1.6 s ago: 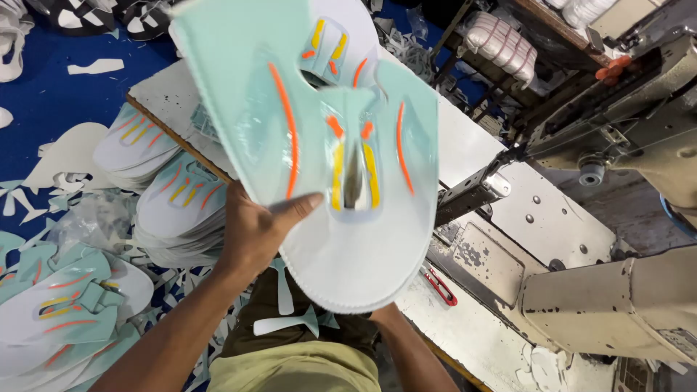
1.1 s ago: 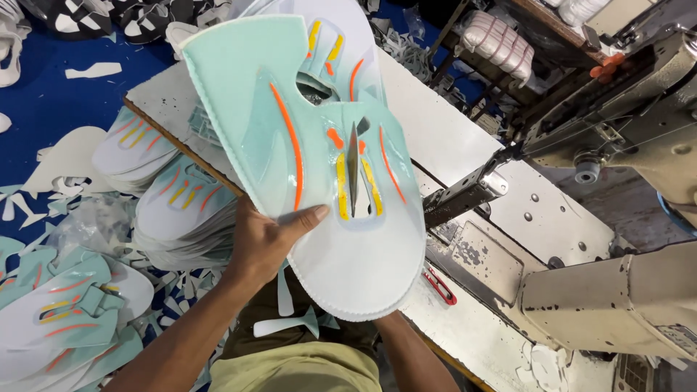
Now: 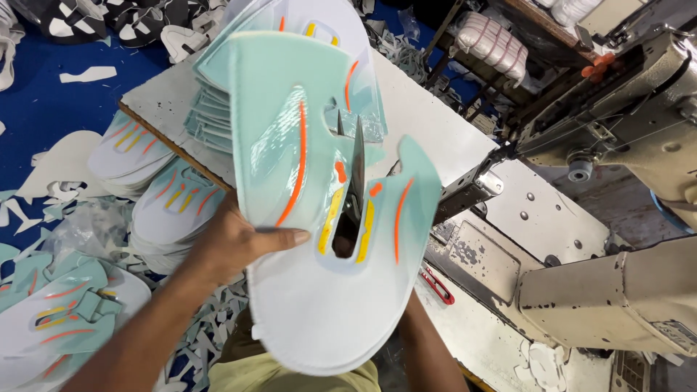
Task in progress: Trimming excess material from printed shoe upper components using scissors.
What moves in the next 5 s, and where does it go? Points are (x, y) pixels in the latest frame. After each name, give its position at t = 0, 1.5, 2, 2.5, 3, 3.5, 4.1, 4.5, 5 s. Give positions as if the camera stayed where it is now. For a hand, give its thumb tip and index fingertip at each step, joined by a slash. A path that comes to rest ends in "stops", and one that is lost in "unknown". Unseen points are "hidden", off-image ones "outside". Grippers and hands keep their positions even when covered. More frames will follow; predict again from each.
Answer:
large black-handled scissors: (353, 201) (351, 252) (349, 259) (349, 238) (358, 219) (358, 202) (357, 213) (358, 221) (358, 238)
mint and white shoe upper: (332, 212) hidden (66, 291) stops
mint and white shoe upper with plastic film: (321, 27) (321, 27) (291, 27) outside (325, 70) (326, 108) (316, 128) (318, 133) (331, 141)
right hand: (380, 243)/(362, 232) (340, 269)/(340, 276) (339, 285)/(342, 281) (337, 265)/(334, 251) (349, 263)/(349, 227) (340, 275)/(343, 250) (360, 262)/(351, 259) (344, 252)/(336, 229) (346, 269)/(345, 253)

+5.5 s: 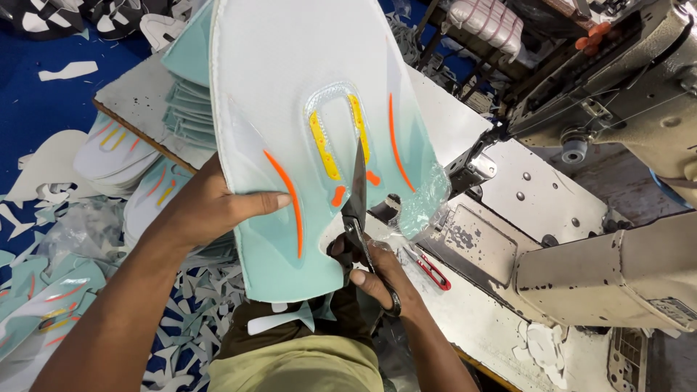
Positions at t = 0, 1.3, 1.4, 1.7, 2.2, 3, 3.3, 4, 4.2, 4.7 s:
large black-handled scissors: (357, 226) (357, 238) (355, 235) (360, 239) (364, 229) (354, 190) (346, 189) (337, 178) (339, 176) (346, 183)
mint and white shoe upper with plastic film: (327, 147) (340, 174) (335, 174) (345, 186) (344, 194) (338, 206) (335, 206) (346, 200) (350, 196) (354, 205)
left hand: (283, 201)/(288, 163) (301, 190)/(309, 163) (300, 190)/(307, 163) (305, 202)/(313, 175) (309, 214)/(317, 188) (318, 200)/(321, 183) (306, 185)/(304, 151) (279, 202)/(275, 170) (285, 219)/(276, 186) (290, 222)/(281, 190)
right hand: (352, 274)/(338, 248) (341, 272)/(337, 269) (342, 269)/(339, 272) (341, 273)/(334, 262) (349, 263)/(342, 258) (343, 251)/(342, 266) (335, 251)/(324, 243) (324, 260)/(328, 237) (324, 265)/(326, 247) (328, 270)/(329, 248)

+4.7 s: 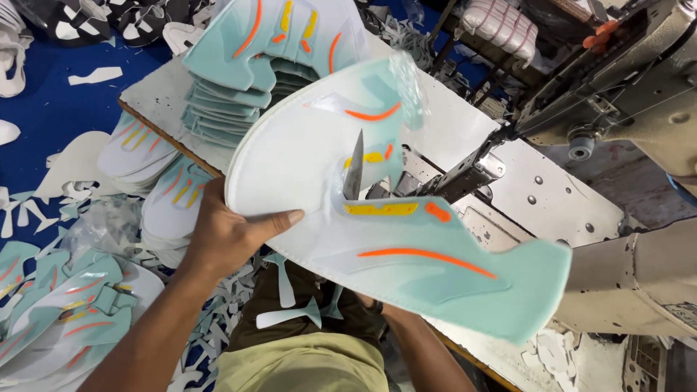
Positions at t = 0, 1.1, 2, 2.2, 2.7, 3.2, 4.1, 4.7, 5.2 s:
large black-handled scissors: (353, 183) (342, 199) (333, 194) (341, 193) (339, 190) (336, 189) (353, 195) (361, 204) (328, 199)
mint and white shoe upper with plastic film: (359, 201) (344, 189) (314, 171) (314, 171) (315, 167) (311, 174) (326, 206) (318, 218) (284, 220)
left hand: (297, 217)/(288, 186) (304, 232)/(300, 203) (293, 199)/(286, 175) (300, 199)/(288, 175) (301, 198)/(289, 175) (303, 210)/(289, 184) (315, 242)/(302, 208) (277, 238)/(264, 159) (239, 243)/(233, 164)
right hand: (333, 268)/(335, 247) (327, 283)/(324, 264) (354, 251)/(338, 244) (365, 253)/(349, 246) (357, 242)/(344, 235) (369, 236)/(354, 228) (375, 241)/(352, 225) (378, 271)/(367, 257) (343, 284)/(346, 256)

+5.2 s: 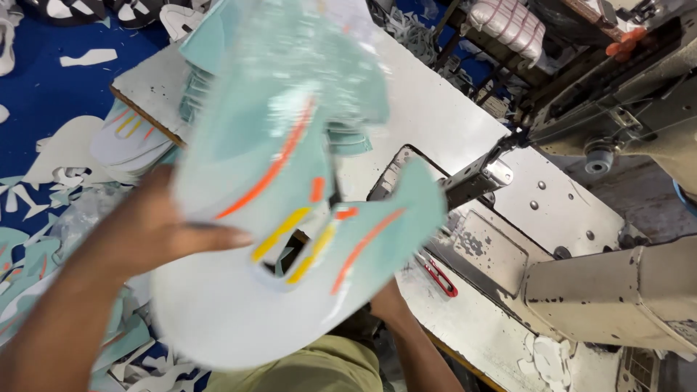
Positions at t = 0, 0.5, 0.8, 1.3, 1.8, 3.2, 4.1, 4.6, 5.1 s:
large black-handled scissors: (333, 196) (340, 256) (356, 258) (345, 243) (354, 224) (363, 211) (357, 237) (348, 238) (351, 239)
mint and white shoe upper with plastic film: (294, 223) (14, 336) stops
mint and white shoe upper: (218, 38) (218, 38) (305, 20) (301, 30) (349, 73) (313, 147) (328, 162) (326, 173) (331, 187)
left hand: (244, 243)/(240, 161) (38, 212)/(24, 183) (297, 26)/outside (287, 55)/outside (280, 134)/(280, 107) (299, 219)/(303, 205) (286, 210)/(290, 173) (288, 182)/(291, 163) (295, 196)/(302, 159)
right hand: (345, 283)/(349, 255) (336, 281)/(340, 280) (349, 290)/(354, 292) (337, 271)/(339, 266) (345, 260)/(339, 241) (340, 265)/(343, 236) (348, 281)/(346, 273) (338, 282)/(335, 279) (338, 282)/(337, 282)

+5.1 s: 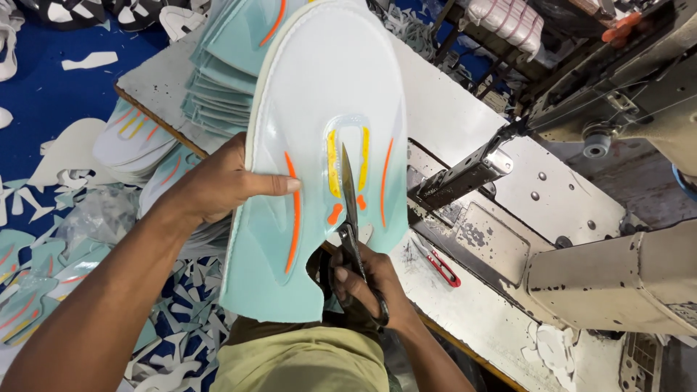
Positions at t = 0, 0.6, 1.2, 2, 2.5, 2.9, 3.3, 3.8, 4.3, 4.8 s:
large black-handled scissors: (351, 231) (353, 230) (348, 225) (348, 194) (344, 194) (357, 198) (345, 189) (346, 188) (337, 187) (330, 219)
mint and white shoe upper: (329, 169) (331, 184) (324, 204) (332, 209) (335, 212) (343, 216) (347, 211) (350, 204) (345, 192) (347, 200)
left hand: (295, 189)/(301, 153) (297, 207)/(302, 164) (307, 192)/(310, 164) (309, 194)/(306, 143) (298, 192)/(293, 161) (312, 192)/(304, 164) (300, 200)/(289, 173) (288, 215)/(284, 196) (288, 219)/(282, 199) (287, 222)/(291, 192)
right hand: (339, 272)/(339, 273) (340, 265)/(340, 267) (337, 274)/(324, 249) (344, 247)/(329, 245) (339, 257)/(329, 252) (345, 255)/(340, 250) (339, 273)/(336, 263) (331, 275)/(333, 259) (318, 265)/(311, 271) (339, 294)/(338, 277)

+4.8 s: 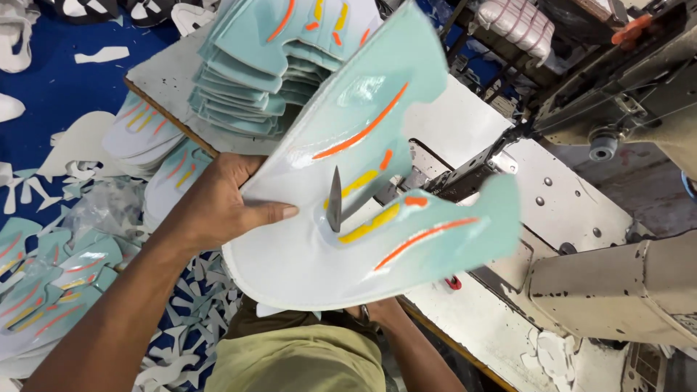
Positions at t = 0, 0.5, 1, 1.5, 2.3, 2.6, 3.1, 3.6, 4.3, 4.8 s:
large black-handled scissors: (334, 216) (331, 204) (343, 186) (349, 187) (355, 188) (357, 187) (367, 188) (375, 192) (349, 188) (361, 248)
mint and white shoe upper: (354, 196) (338, 170) (332, 156) (319, 161) (331, 180) (338, 184) (343, 199) (340, 209) (307, 208) (33, 260)
left hand: (294, 217)/(299, 186) (303, 214)/(302, 173) (309, 192)/(298, 168) (305, 188)/(294, 160) (319, 206)/(308, 174) (322, 217)/(308, 180) (312, 216)/(308, 177) (300, 215)/(305, 152) (267, 216)/(267, 155) (42, 177)/(34, 153)
right hand: (342, 291)/(341, 274) (354, 275)/(345, 264) (360, 263)/(348, 259) (370, 264)/(359, 258) (372, 261)/(365, 251) (374, 262)/(369, 249) (373, 263)/(371, 248) (365, 262)/(367, 241) (355, 270)/(363, 238) (355, 273)/(356, 269)

